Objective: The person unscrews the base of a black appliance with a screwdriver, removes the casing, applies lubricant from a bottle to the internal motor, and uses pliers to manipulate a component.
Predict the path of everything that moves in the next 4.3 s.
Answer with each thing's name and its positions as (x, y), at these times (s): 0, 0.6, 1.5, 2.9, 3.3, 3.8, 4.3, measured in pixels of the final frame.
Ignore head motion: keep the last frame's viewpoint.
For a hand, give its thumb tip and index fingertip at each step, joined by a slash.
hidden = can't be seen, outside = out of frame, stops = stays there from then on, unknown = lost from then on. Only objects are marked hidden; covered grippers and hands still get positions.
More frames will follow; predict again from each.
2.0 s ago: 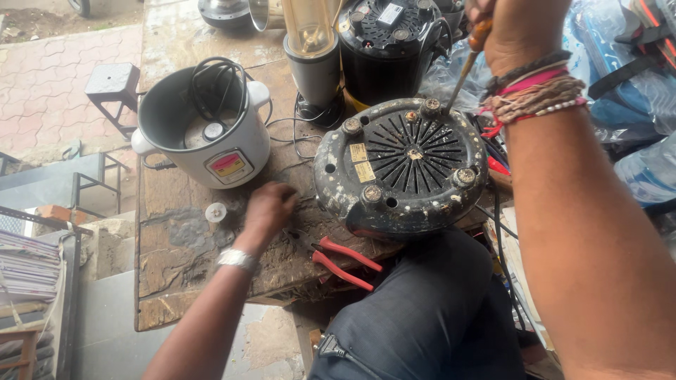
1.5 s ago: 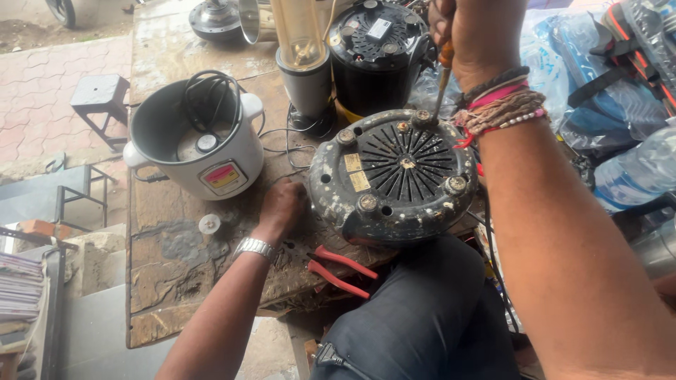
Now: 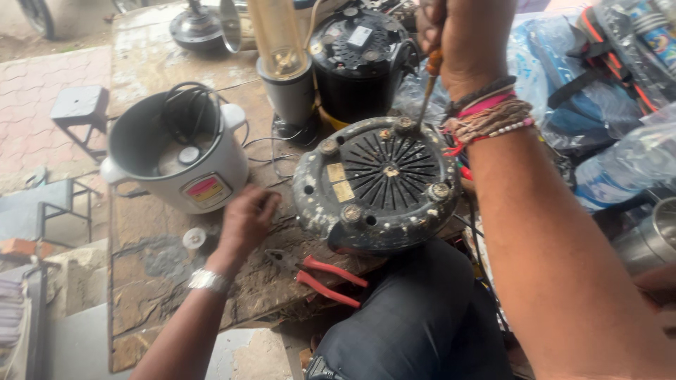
black mixer grinder base: (377, 186) (377, 186) (385, 184) (380, 170) stops
screwdriver with dark and orange handle: (431, 80) (434, 75) (475, 29) (483, 155) (475, 158) (475, 158) hidden
large screwdriver with translucent orange handle: hidden hidden (507, 183) hidden (506, 185) (626, 132) (532, 130)
left hand: (279, 196)/(278, 196) (296, 180)/(307, 170) (352, 260)/(347, 194) (409, 254)/(411, 191) stops
right hand: outside/(441, 14) outside/(440, 15) (515, 4)/(501, 13) (510, 179)/(505, 172) (507, 203)/(521, 184) (665, 81)/(650, 72) (516, 106)/(595, 19)

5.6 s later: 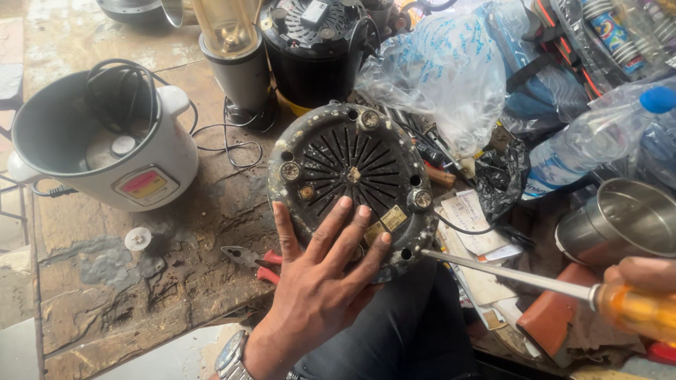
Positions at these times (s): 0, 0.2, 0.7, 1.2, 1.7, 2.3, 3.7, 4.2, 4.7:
black mixer grinder base: (352, 190) (352, 190) (349, 191) (353, 192) (341, 167) stops
large screwdriver with translucent orange handle: (591, 296) (571, 303) (536, 288) (487, 335) (487, 157) (470, 102) (462, 114) (478, 111) (464, 109)
left hand: (373, 287)/(388, 239) (375, 288)/(388, 240) (374, 289)/(387, 243) (376, 288)/(388, 241) (366, 255)/(370, 191) stops
right hand: (586, 282)/(601, 236) (578, 295)/(585, 250) (555, 323)/(548, 275) (548, 378)/(510, 332) (457, 182)/(545, 63) (465, 120)/outside (455, 129)/(473, 10) (447, 108)/outside (472, 123)/(445, 19)

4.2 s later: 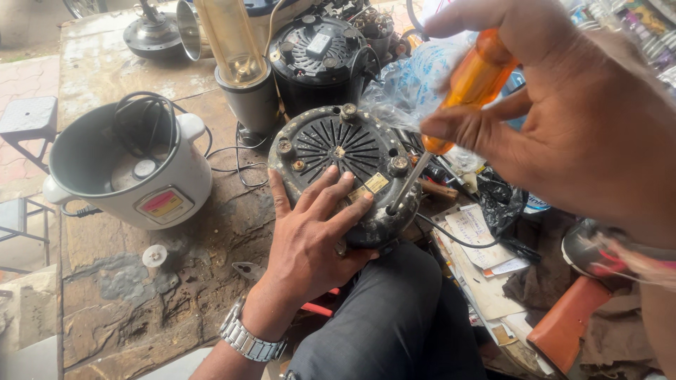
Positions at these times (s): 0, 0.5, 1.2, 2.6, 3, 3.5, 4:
large screwdriver with translucent orange handle: (448, 125) (447, 121) (446, 115) (437, 126) (432, 130) (422, 144) (412, 150)
right hand: (422, 122)/(410, 16) (446, 134)/(417, 52) (437, 122)/(414, 30) (416, 134)/(378, 44) (445, 130)/(408, 64) (430, 104)/(427, 86) (521, 40)/(473, 98)

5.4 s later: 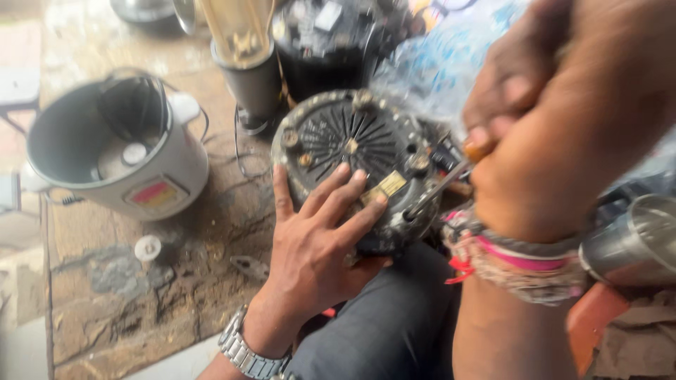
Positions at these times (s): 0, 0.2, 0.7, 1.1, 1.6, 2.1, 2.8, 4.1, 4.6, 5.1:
black mixer grinder base: (357, 171) (360, 173) (365, 203) (365, 204) (324, 164) (326, 183) (353, 204) (351, 213) (356, 207) (350, 195)
large screwdriver with translucent orange handle: (472, 154) (492, 160) outside (533, 232) (526, 236) stops
left hand: (380, 268)/(383, 204) (383, 265)/(375, 192) (362, 238)/(362, 213) (382, 261)/(367, 206) (357, 233)/(324, 158) (282, 204)/(260, 169) (289, 254)/(253, 206) (379, 241)/(346, 182) (375, 235)/(349, 173) (376, 230)/(351, 170)
right hand: (619, 10)/(528, 84) outside/(530, 71) (614, 116)/(609, 75) (572, 212)/(537, 204) (409, 220)/(392, 211) (398, 187)/(404, 157) (369, 246)/(427, 193) (366, 271)/(412, 209) (420, 233)/(424, 206) (385, 142)/(388, 135)

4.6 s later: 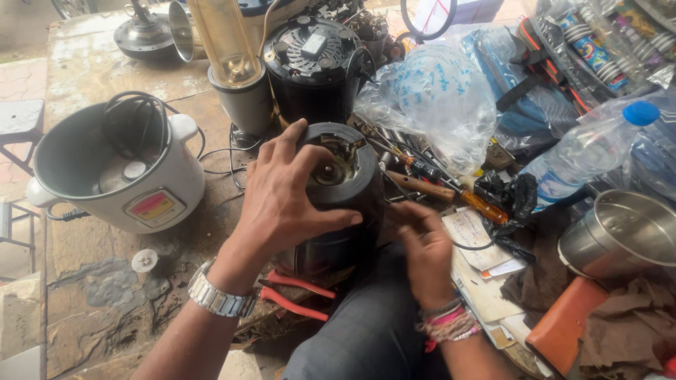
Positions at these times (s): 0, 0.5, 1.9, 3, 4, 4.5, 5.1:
black mixer grinder base: (334, 195) (327, 185) (324, 202) stops
oil bottle with red cap: hidden hidden (420, 140) (382, 159) (376, 162) stops
left hand: (353, 221)/(327, 165) (353, 215)/(328, 162) (355, 221)/(297, 113) stops
right hand: (399, 222)/(402, 197) (369, 146)/(372, 139) (411, 159)/(462, 106) (367, 176)/(392, 128) (360, 180)/(384, 132) stops

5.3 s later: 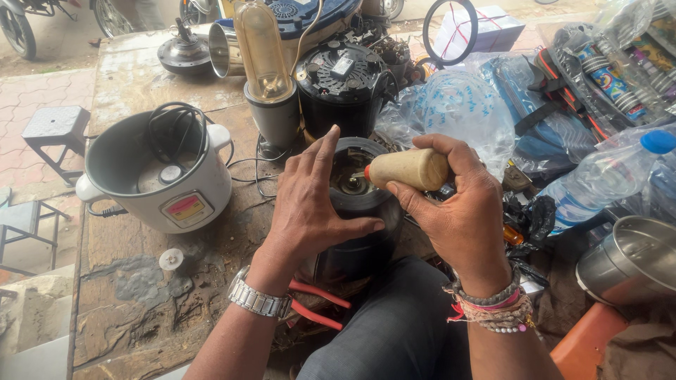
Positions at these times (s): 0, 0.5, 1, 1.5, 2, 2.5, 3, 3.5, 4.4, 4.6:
oil bottle with red cap: (406, 170) (405, 173) (409, 173) (410, 173) (413, 172) (414, 172) (491, 180) (442, 210) (438, 221) (438, 221)
left hand: (379, 230)/(331, 127) (379, 229)/(332, 128) (380, 229)/(332, 126) (380, 228)/(333, 126) (379, 229)/(333, 126) (379, 228)/(333, 127) (376, 228)/(333, 126) (379, 228)/(334, 126) (214, 253)/(188, 232) (192, 267)/(160, 244)
right hand: (389, 185)/(416, 142) (389, 187)/(415, 145) (393, 187)/(418, 147) (394, 189)/(420, 148) (395, 186)/(421, 145) (395, 186)/(422, 145) (496, 190)/(504, 174) (441, 222)/(461, 198) (363, 269)/(372, 261) (362, 269)/(368, 265)

